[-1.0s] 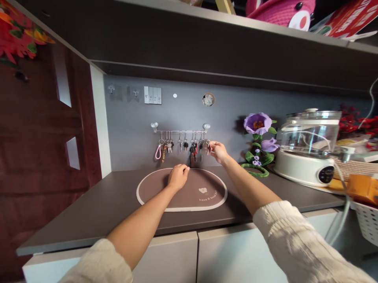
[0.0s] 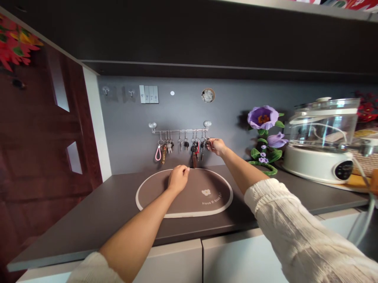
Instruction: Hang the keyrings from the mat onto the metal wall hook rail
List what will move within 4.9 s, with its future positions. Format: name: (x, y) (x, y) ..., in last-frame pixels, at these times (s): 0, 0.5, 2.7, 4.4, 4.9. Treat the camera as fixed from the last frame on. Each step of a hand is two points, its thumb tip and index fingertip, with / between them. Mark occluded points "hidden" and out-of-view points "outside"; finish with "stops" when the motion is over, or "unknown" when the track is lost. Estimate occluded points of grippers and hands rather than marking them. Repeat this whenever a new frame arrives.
keyring with pink loop strap: (158, 153) (158, 153) hidden (161, 185) (161, 183)
keyring with brown wooden charm: (164, 155) (164, 155) hidden (160, 190) (160, 190)
keyring with silver keys: (169, 148) (169, 148) hidden (174, 186) (174, 186)
keyring with red tag: (198, 149) (198, 149) (199, 146) (178, 179) (178, 179)
keyring with dark brown strap: (194, 153) (194, 153) (196, 151) (195, 183) (195, 183)
right hand: (207, 142)/(208, 141) (210, 146)/(210, 146) (194, 147)/(211, 140) (187, 163)/(188, 159) (182, 143)/(183, 143)

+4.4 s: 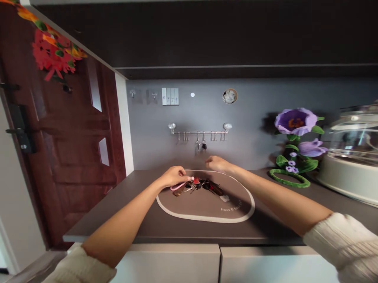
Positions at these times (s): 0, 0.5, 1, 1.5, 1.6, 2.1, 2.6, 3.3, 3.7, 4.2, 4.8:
keyring with pink loop strap: (179, 186) (179, 184) (180, 183) (180, 183) (180, 183) (180, 183) (180, 183) hidden hidden (184, 179) (176, 178)
keys with black fob: (204, 146) (203, 145) (204, 132) (202, 180) (200, 183) hidden hidden hidden hidden hidden hidden
left hand: (190, 179)/(186, 176) (191, 183)/(189, 179) (190, 185)/(188, 183) (180, 172)/(180, 168) (183, 170)/(183, 165) (173, 157)/(170, 177) (171, 157)/(168, 177) (188, 177)/(189, 179) (187, 180)/(187, 183) (185, 175)/(186, 177) (176, 165)/(180, 167)
right hand: (205, 166)/(205, 162) (199, 145)/(200, 145) (202, 131)/(202, 132) (205, 178)/(205, 177) (203, 171)/(204, 171) (217, 157)/(222, 176) (218, 157)/(221, 176) (197, 164)/(196, 162) (195, 171)/(192, 170) stops

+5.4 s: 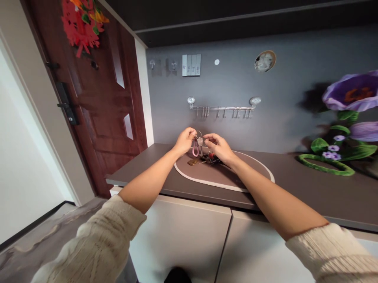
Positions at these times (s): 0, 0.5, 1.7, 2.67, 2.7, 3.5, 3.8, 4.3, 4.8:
keyring with pink loop strap: (197, 146) (201, 150) (193, 134) (192, 122) (191, 122) (194, 127) stops
left hand: (195, 132)/(196, 135) (202, 134)/(201, 137) (193, 126)/(194, 127) (177, 128)/(180, 130) (177, 128)/(180, 130) (178, 129)/(181, 131) (182, 130)/(184, 131) (207, 145)/(206, 145) (206, 154)/(204, 157)
right hand: (205, 141)/(203, 137) (203, 140)/(201, 138) (199, 126)/(200, 129) (198, 118)/(198, 117) (198, 118)/(198, 117) (201, 121)/(199, 121) (203, 127)/(203, 125) (215, 136)/(214, 134) (218, 144)/(214, 140)

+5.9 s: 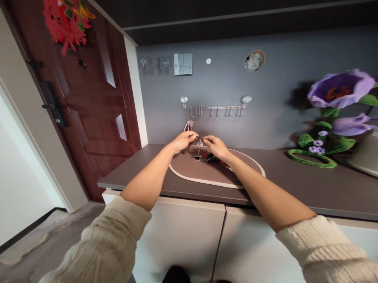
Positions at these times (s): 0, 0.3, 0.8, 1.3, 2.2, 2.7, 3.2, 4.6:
keyring with brown wooden charm: (197, 142) (197, 141) (200, 139) (199, 146) (195, 133) (192, 123) (193, 123) (193, 126)
left hand: (197, 136)/(198, 139) (197, 134)/(199, 137) (197, 134)/(199, 136) (202, 136)/(202, 137) (191, 126)/(193, 129) (182, 125)/(186, 129) (182, 126)/(187, 130) (198, 141)/(199, 142)
right hand: (204, 140)/(200, 139) (202, 139)/(200, 139) (205, 135)/(204, 137) (207, 133)/(206, 136) (200, 123)/(202, 127) (199, 115)/(198, 115) (198, 116)/(197, 117) (203, 128)/(203, 125)

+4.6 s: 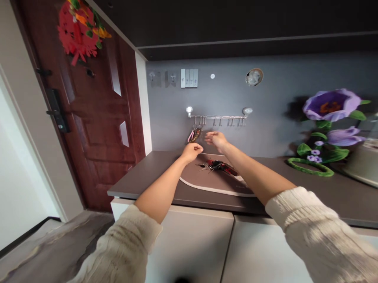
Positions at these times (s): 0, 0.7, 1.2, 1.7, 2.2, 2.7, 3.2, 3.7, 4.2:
keyring with silver keys: (206, 167) (206, 167) (202, 167) (202, 164) (204, 156) (206, 153) (209, 152) (213, 150) (208, 135)
left hand: (203, 150)/(204, 151) (205, 164)/(209, 165) (205, 163)/(205, 166) (202, 153)/(204, 157) (203, 146)/(203, 148) (206, 145)/(205, 147) (208, 146)/(207, 146) (204, 147)/(204, 149) (198, 145)/(199, 148)
right hand: (208, 137)/(207, 135) (217, 152)/(214, 149) (215, 153)/(211, 150) (215, 152)/(211, 150) (212, 153)/(210, 150) (208, 150)/(208, 150) (211, 147)/(211, 149) (216, 144)/(216, 146) (211, 128)/(211, 130)

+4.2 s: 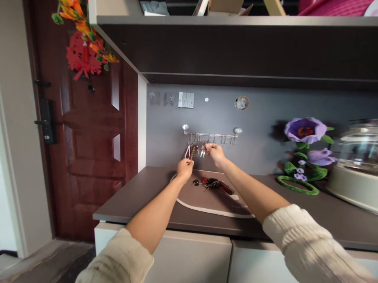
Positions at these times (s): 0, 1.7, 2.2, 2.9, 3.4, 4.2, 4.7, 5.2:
keyring with two black-headed keys: (196, 182) (196, 182) (196, 182) (195, 183) (197, 176) (200, 168) (203, 165) (206, 166)
left hand: (193, 161)/(194, 165) (191, 161)/(192, 163) (195, 169)/(196, 167) (191, 186)/(192, 183) (193, 173)/(193, 174) (198, 166)/(198, 166) (198, 162)/(198, 161) (202, 171)/(202, 165)
right hand: (205, 145)/(205, 147) (202, 145)/(200, 145) (208, 159)/(207, 158) (204, 173)/(202, 171) (204, 173)/(201, 171) (201, 169)/(200, 170) (206, 164)/(204, 165) (209, 162)/(208, 163)

